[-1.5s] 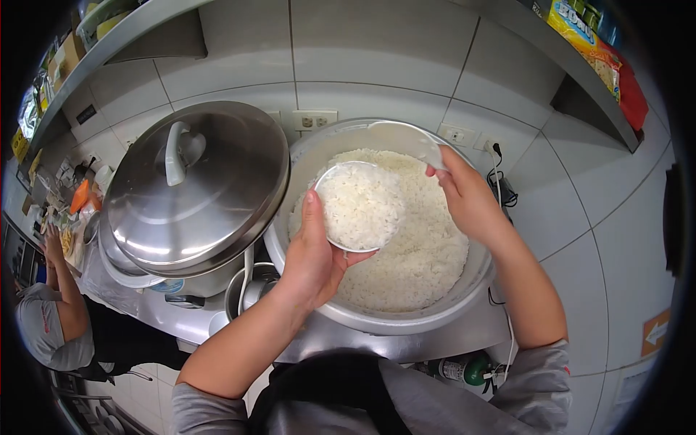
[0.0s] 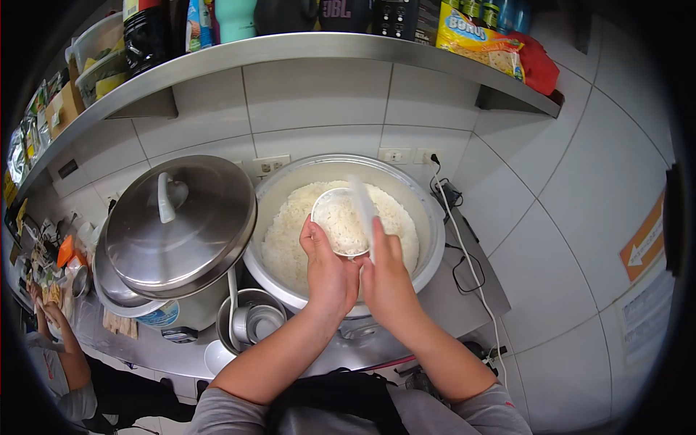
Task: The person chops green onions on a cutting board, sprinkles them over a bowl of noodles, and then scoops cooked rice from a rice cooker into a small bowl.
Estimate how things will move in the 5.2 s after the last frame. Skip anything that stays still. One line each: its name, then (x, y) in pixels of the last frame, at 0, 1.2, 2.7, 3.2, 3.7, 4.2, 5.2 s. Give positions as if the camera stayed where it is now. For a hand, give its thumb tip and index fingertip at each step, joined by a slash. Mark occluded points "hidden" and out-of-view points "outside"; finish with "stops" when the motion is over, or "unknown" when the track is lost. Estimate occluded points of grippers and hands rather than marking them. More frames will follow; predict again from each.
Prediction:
small white bowl: (344, 222) (444, 328) (418, 320) stops
small white bowl: (221, 358) (221, 358) (221, 358) (221, 358) (221, 358) (221, 358) (332, 230)
white plastic rice paddle: (367, 215) (479, 318) (342, 240) (315, 210) (316, 267) (319, 265) (379, 176)
left hand: (307, 222)/(316, 208) (427, 305)/(438, 304) (273, 321)/(278, 317) (269, 325)/(279, 318) (262, 329)/(274, 320) (202, 346)/(195, 342) (302, 209)/(314, 221)
right hand: (373, 254)/(375, 224) (471, 329)/(472, 314) (350, 241)/(356, 233) (319, 211)/(329, 206) (319, 262)/(329, 252) (322, 260)/(338, 260) (391, 177)/(403, 180)

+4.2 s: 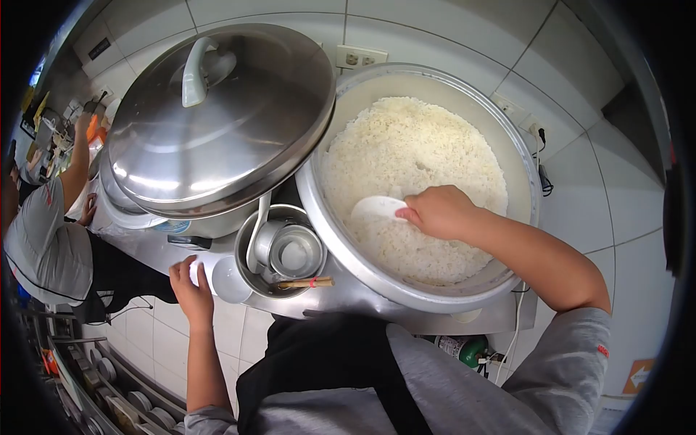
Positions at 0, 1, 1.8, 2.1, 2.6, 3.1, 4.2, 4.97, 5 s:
small white bowl: (231, 279) (439, 181) (397, 175) (397, 175) (391, 157) (413, 161) (396, 149) (404, 161) (406, 160)
white plastic rice paddle: (394, 210) (522, 140) (496, 237) (468, 251) (456, 240) (491, 143) (429, 254) (446, 149) (457, 144)
left hand: (211, 265)/(204, 259) (414, 137)/(415, 155) (365, 156)/(373, 126) (367, 158)/(371, 125) (366, 128)/(373, 114) (382, 128)/(396, 140) (368, 121)/(377, 114) (365, 122)/(386, 121) (366, 122)/(388, 122)
right hand: (401, 208)/(417, 211) (538, 151)/(545, 162) (508, 245)/(519, 252) (478, 257)/(494, 264) (461, 234)/(469, 250) (503, 161)/(506, 162) (425, 265)/(458, 276) (480, 200)/(461, 142) (491, 197)/(471, 136)

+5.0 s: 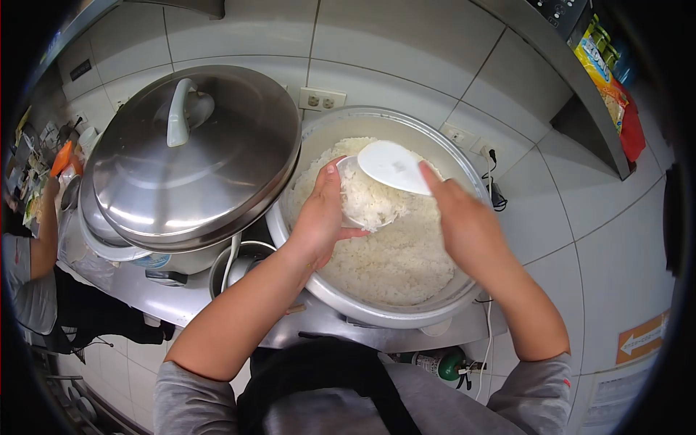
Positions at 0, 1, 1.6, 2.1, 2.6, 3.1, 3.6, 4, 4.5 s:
small white bowl: (365, 194) (374, 192) (375, 180) (379, 185) (375, 188) (369, 170) (346, 182) (351, 187) (360, 191)
white plastic rice paddle: (408, 176) (413, 176) (427, 172) (429, 196) (407, 184) (444, 244) (454, 263) (427, 279) (399, 178)
left hand: (331, 163)/(348, 161) (348, 166)/(356, 158) (339, 157)/(359, 156) (340, 171)/(354, 164) (332, 179)/(354, 163) (320, 166)/(351, 155) (301, 168)/(333, 164) (304, 170)/(340, 166) (311, 170)/(348, 164)
right hand: (441, 217)/(419, 168) (428, 209)/(414, 183) (434, 216)/(432, 177) (420, 236)/(430, 195) (416, 235)/(427, 186) (481, 252)/(458, 231) (462, 263)/(477, 261) (437, 279)/(458, 272) (430, 214)/(424, 185)

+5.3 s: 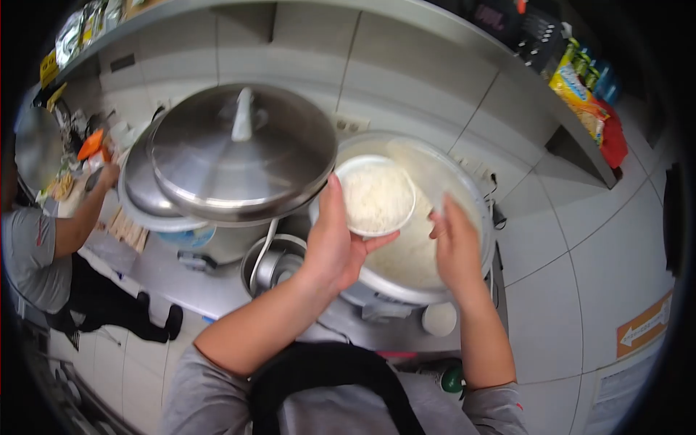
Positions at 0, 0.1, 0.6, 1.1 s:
small white bowl: (373, 196) (315, 197) (130, 318) (117, 316)
white plastic rice paddle: (428, 187) (431, 193) (265, 277) (265, 277)
steel rice cooker lid with white handle: (244, 152) (244, 152) (244, 152) (331, 153)
left hand: (321, 172)/(364, 174) (260, 178)/(312, 175) (101, 315)/(128, 302) (91, 309)/(114, 300)
right hand: (438, 216)/(437, 189) (420, 234)/(421, 206) (224, 145)/(237, 136) (347, 108)/(351, 77)

